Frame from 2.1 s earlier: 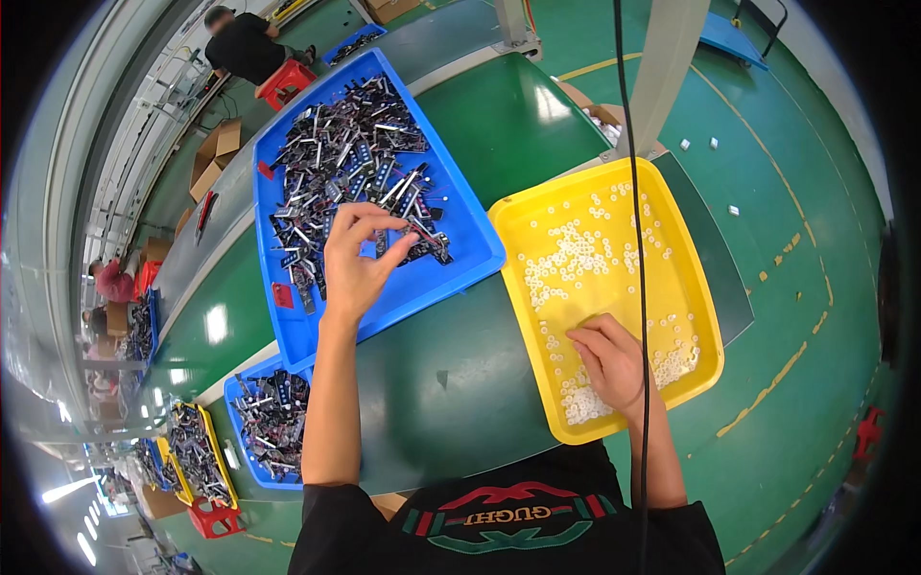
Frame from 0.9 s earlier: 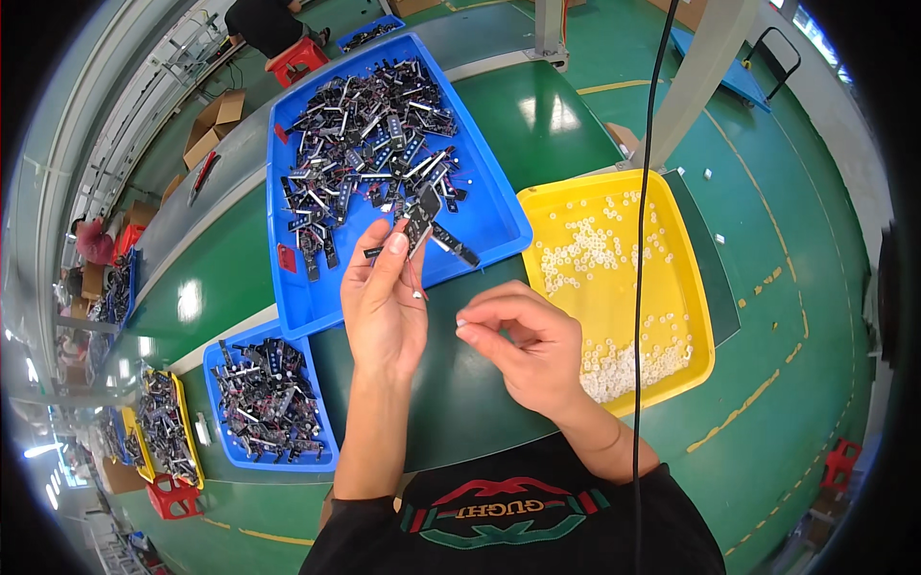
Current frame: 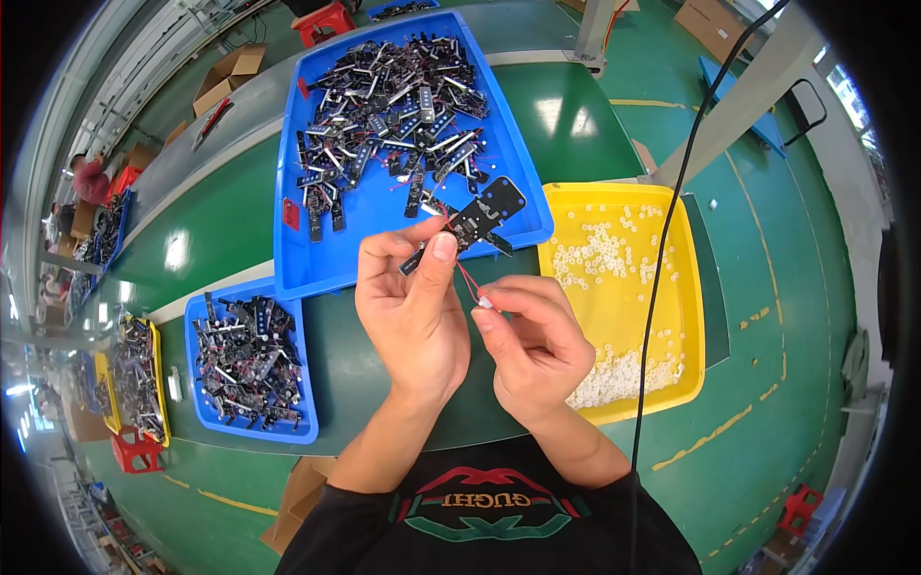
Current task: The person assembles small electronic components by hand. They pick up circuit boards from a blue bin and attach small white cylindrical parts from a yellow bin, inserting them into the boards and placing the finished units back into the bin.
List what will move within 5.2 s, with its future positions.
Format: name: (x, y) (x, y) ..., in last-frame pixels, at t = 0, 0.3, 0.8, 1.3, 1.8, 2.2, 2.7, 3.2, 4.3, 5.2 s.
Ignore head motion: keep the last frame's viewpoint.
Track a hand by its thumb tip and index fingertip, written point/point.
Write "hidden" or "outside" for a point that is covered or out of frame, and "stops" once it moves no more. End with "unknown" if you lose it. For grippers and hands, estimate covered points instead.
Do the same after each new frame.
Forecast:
black circuit board with red wires: (472, 220) (478, 229) (461, 285) (433, 355) (457, 384) (497, 373) (493, 379) (495, 388) (496, 397) (507, 404)
black circuit board with red wires: (486, 237) (454, 220) (434, 247) (447, 303) (470, 313) (497, 310) (487, 289) (490, 298) (496, 316) (503, 324)
small white cylindrical cap: (485, 303) (494, 306) (440, 342) (413, 392) (430, 392) hidden hidden hidden hidden hidden
left hand: (430, 244)/(407, 246) (439, 252)/(410, 258) (426, 283)/(390, 279) (413, 346)/(369, 318) (438, 377)/(398, 320) (482, 378)/(468, 327) (481, 384)/(468, 329) (503, 396)/(486, 359) (498, 399)/(486, 376) (504, 404)/(502, 387)
right hand: (472, 319)/(488, 290) (480, 310)/(492, 293) (609, 285)/(612, 280) (632, 279)/(631, 270) (590, 311)/(597, 293) (557, 366)/(571, 341) (530, 364)/(535, 349) (526, 373)/(535, 359) (533, 361)/(541, 335) (543, 369)/(584, 370)

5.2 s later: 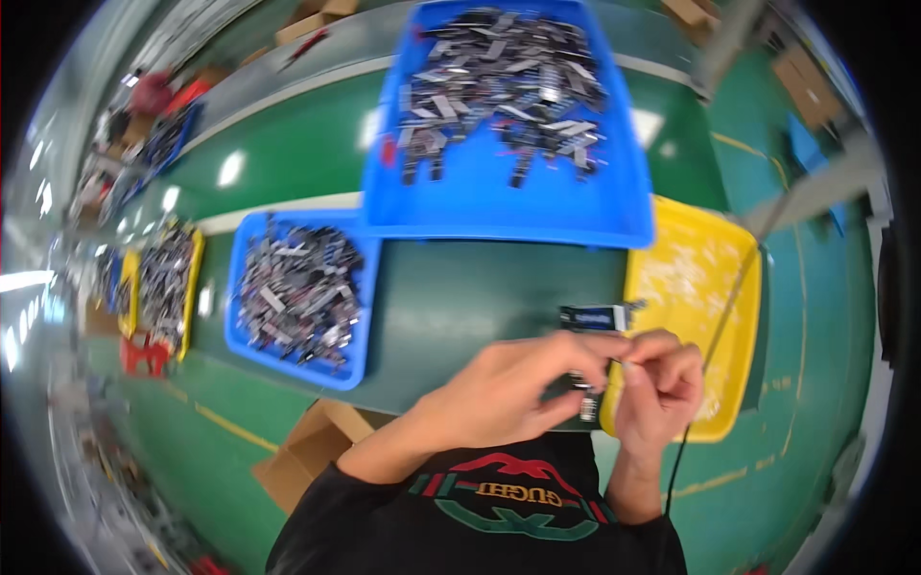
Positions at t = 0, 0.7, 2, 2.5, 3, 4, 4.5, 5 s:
black circuit board with red wires: hidden hidden (484, 178) (491, 303) (492, 322) (361, 304) (247, 276) hidden
small white cylindrical cap: hidden hidden hidden (617, 358) (541, 337) (404, 289) hidden hidden
left hand: (580, 395)/(589, 378) (237, 278)/(227, 263) (498, 194)/(484, 144) (502, 293)/(485, 270) (521, 321)/(489, 290) (388, 291)/(360, 276) (244, 284)/(230, 271) (449, 205)/(449, 183)
right hand: (621, 370)/(657, 379) (669, 331)/(679, 305) (631, 347)/(638, 346) (613, 363)/(625, 354) (544, 348)/(552, 326) (623, 329)/(627, 313) (643, 326)/(642, 311) (636, 327)/(637, 322)

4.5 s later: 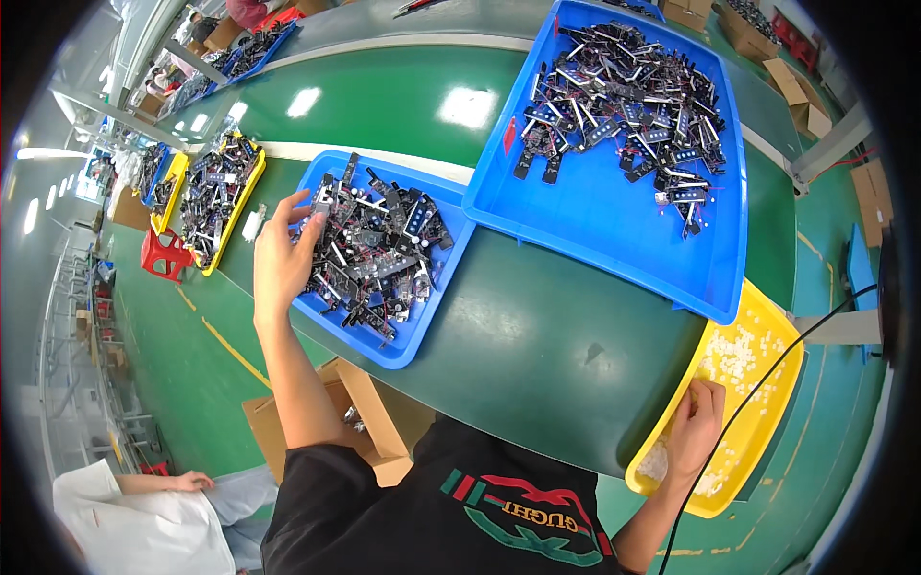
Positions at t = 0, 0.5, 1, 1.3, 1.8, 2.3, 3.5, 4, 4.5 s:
black circuit board with red wires: hidden hidden hidden (695, 224) (630, 296) (622, 354) (540, 295) (316, 207) hidden
small white cylindrical cap: hidden hidden hidden hidden (671, 399) (655, 388) (567, 321) hidden hidden
left hand: (317, 214)/(304, 194) (577, 215)/(584, 193) (677, 226)/(685, 223) (691, 222)/(695, 214) (619, 255)/(630, 255) (632, 377)/(633, 344) (561, 322)/(545, 284) (314, 203)/(304, 190) (593, 215)/(598, 190)
right hand: (692, 396)/(696, 381) (687, 395)/(690, 390) (679, 396)/(685, 392) (680, 396)/(684, 394) (667, 405)/(678, 398) (651, 400)/(661, 391) (688, 400)/(705, 380) (689, 397)/(695, 390) (686, 400)/(691, 398)

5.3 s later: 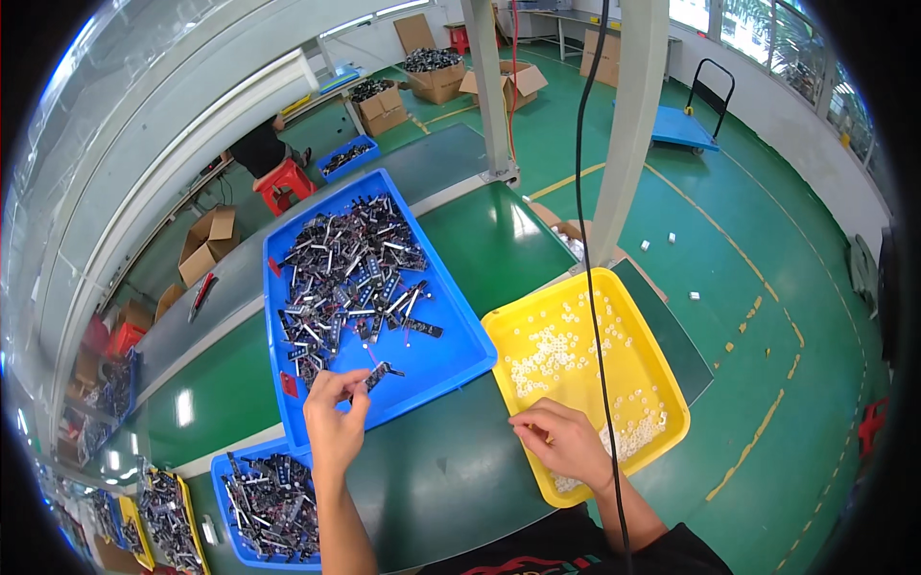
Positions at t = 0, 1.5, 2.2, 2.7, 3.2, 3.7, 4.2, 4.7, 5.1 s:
black circuit board with red wires: (371, 379) (376, 513) (352, 528) (367, 531) (386, 532) (276, 540) hidden hidden hidden
small white cylindrical cap: hidden (406, 494) (361, 488) (372, 485) (386, 484) (276, 507) hidden hidden hidden
left hand: (365, 389)/(365, 373) (395, 509)/(393, 502) (361, 506)/(350, 497) (378, 492)/(361, 473) (380, 505)/(374, 481) (283, 521)/(274, 511) (223, 510)/(226, 516) (335, 408)/(323, 386) (415, 349)/(403, 320)
right hand: (521, 433)/(515, 425) (412, 493)/(402, 487) (373, 502)/(363, 492) (381, 490)/(370, 480) (391, 487)/(376, 476) (489, 444)/(480, 429) (558, 411)/(553, 395) (544, 422)/(546, 422) (555, 452)/(569, 368)

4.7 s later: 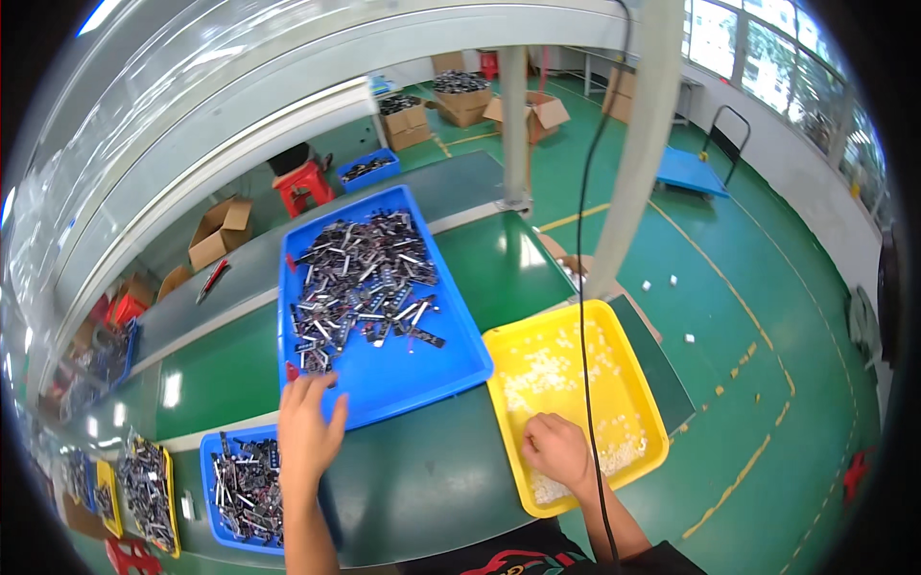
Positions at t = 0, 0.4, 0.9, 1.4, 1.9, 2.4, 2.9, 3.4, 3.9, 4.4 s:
black circuit board with red wires: hidden hidden (430, 327) (347, 421) (322, 476) (330, 473) (337, 482) (344, 501) (323, 516) (218, 538)
small white cylindrical cap: hidden hidden hidden hidden hidden (357, 465) (361, 473) (367, 484) hidden hidden
left hand: (336, 399)/(328, 376) (416, 355)/(408, 327) (431, 343)/(428, 316) (346, 399)/(341, 377) (320, 474)/(306, 458) (349, 478)/(321, 465) (360, 482)/(329, 475) (366, 492)/(340, 496) (353, 523)/(320, 511) (221, 523)/(214, 520)
right hand: (531, 437)/(532, 436) (539, 453)/(558, 375) (528, 453)/(524, 449) (516, 446)/(510, 442) (383, 485)/(375, 477) (362, 472)/(355, 460) (371, 477)/(361, 467) (373, 485)/(367, 476) (381, 518)/(372, 502) (547, 417)/(541, 399)

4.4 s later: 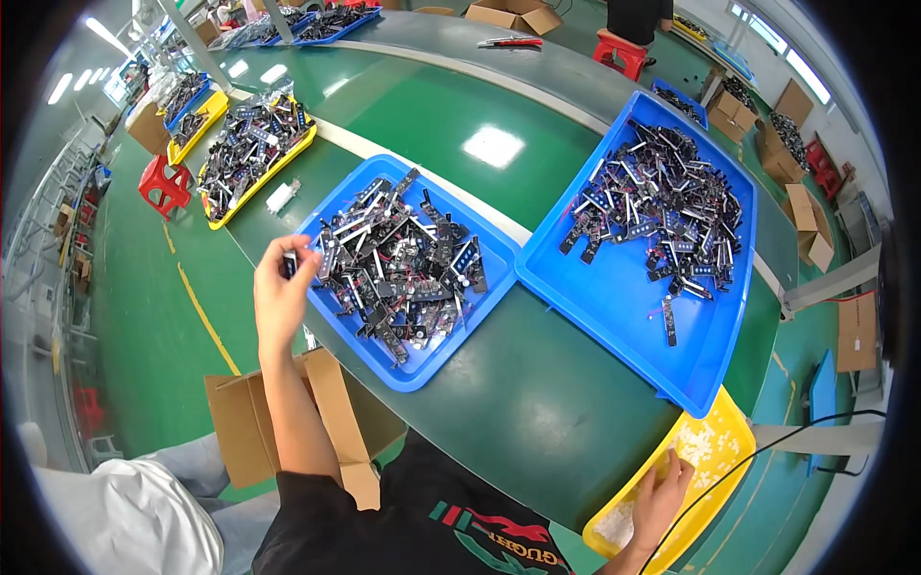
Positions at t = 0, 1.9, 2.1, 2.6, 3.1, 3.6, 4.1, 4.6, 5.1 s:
black circuit board with red wires: hidden (589, 228) (600, 220) (606, 355) (583, 369) (594, 388) (551, 391) hidden hidden
small white cylindrical cap: hidden hidden hidden (617, 433) (616, 408) (624, 413) (573, 423) hidden hidden
left hand: (316, 254)/(309, 244) (573, 245)/(578, 227) (580, 236)/(581, 206) (603, 386)/(617, 344) (591, 388)/(604, 375) (607, 409)/(619, 400) (556, 403)/(561, 398) (337, 244)/(323, 224) (452, 284)/(449, 259)
right hand: (658, 471)/(671, 456) (642, 486)/(646, 484) (652, 478)/(657, 475) (611, 438)/(628, 425) (613, 416)/(623, 401) (623, 421)/(630, 409) (587, 446)/(599, 434) (637, 479)/(657, 460) (640, 475)/(657, 456)

